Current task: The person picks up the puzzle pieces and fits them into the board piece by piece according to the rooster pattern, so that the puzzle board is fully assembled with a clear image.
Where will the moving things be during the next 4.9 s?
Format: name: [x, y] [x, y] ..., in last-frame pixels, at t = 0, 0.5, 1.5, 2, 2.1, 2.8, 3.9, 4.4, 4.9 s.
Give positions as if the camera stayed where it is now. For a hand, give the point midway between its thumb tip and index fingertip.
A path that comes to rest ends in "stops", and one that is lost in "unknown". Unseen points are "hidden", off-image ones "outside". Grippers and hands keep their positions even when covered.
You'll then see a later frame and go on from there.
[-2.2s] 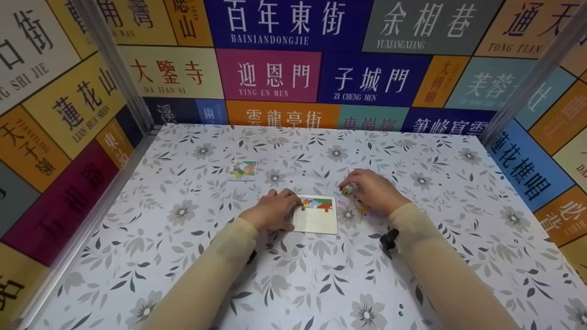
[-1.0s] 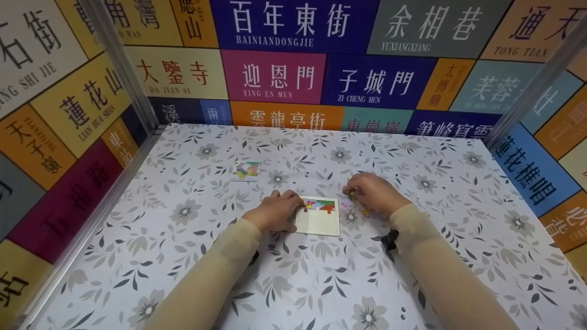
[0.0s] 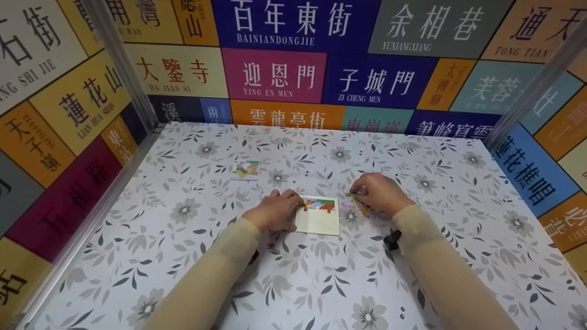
green and yellow puzzle piece: [353, 194] [351, 197] [335, 205] [324, 211] [321, 213] [306, 215] stops
right hand: [357, 191] [359, 193] [343, 202] [333, 209] [330, 209] [317, 213] [311, 212] stops

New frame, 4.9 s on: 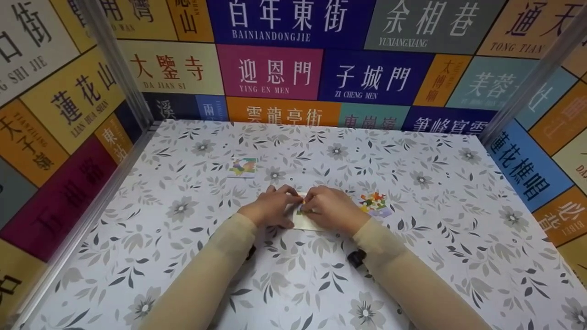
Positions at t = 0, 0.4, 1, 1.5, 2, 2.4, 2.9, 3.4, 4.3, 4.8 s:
right hand: [309, 209] [310, 209] [319, 206] [335, 206] [352, 199] [364, 195] [373, 195] [372, 198] [371, 194] [370, 193]

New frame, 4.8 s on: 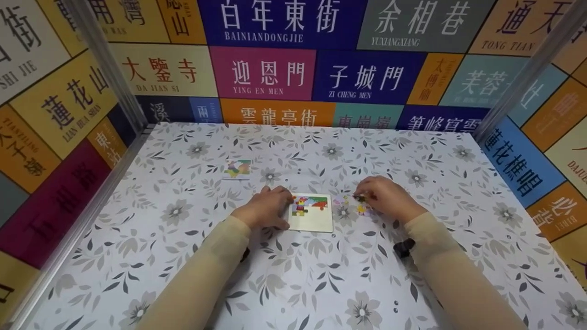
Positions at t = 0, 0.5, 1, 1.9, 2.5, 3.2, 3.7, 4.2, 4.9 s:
dark blue and green puzzle piece: [360, 197] [359, 197] [360, 198] [359, 198] [356, 200] [348, 204] [342, 208] [336, 212] [324, 212]
right hand: [366, 193] [364, 195] [366, 194] [368, 196] [363, 198] [357, 200] [350, 204] [344, 207] [332, 209]

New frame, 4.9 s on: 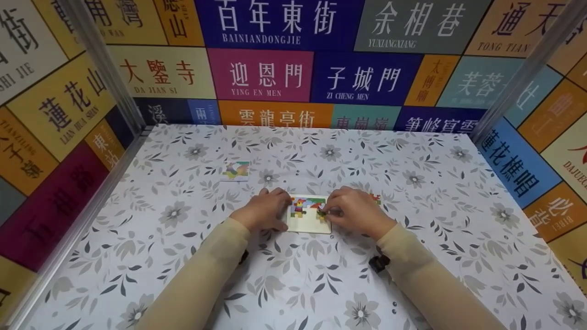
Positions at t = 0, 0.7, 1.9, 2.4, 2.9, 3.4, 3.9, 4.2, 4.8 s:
dark blue and green puzzle piece: [322, 214] [311, 214] stops
right hand: [330, 210] [321, 212] [316, 211] [317, 212] [323, 207] [340, 205] [352, 203] [365, 201] [377, 198]

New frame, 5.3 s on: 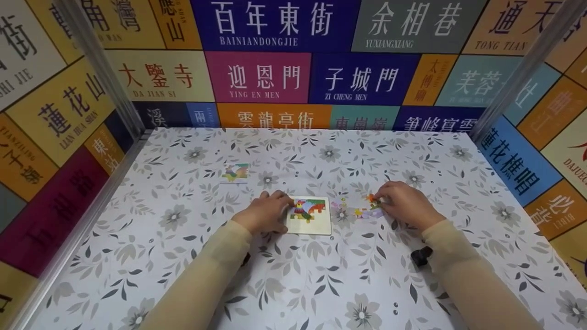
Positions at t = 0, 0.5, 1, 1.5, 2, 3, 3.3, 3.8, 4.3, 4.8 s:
orange and green puzzle piece: [373, 200] [373, 200] [372, 199] [364, 202] [353, 204] [332, 209] [327, 210] [325, 215] stops
right hand: [382, 198] [382, 197] [382, 198] [375, 201] [364, 202] [343, 207] [340, 209] [337, 207] [334, 215] [333, 216]

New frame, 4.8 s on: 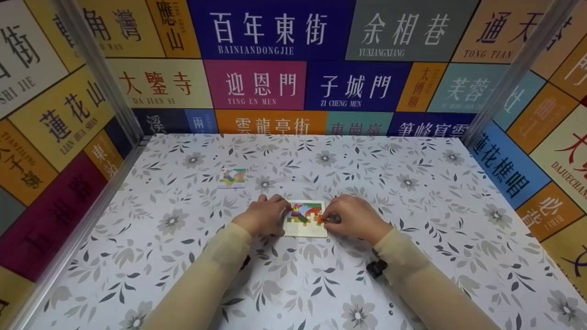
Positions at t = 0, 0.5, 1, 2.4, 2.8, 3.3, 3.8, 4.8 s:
right hand: [329, 219] [324, 218] [323, 216] [342, 205] [342, 204] [339, 205] [338, 206] [332, 212]

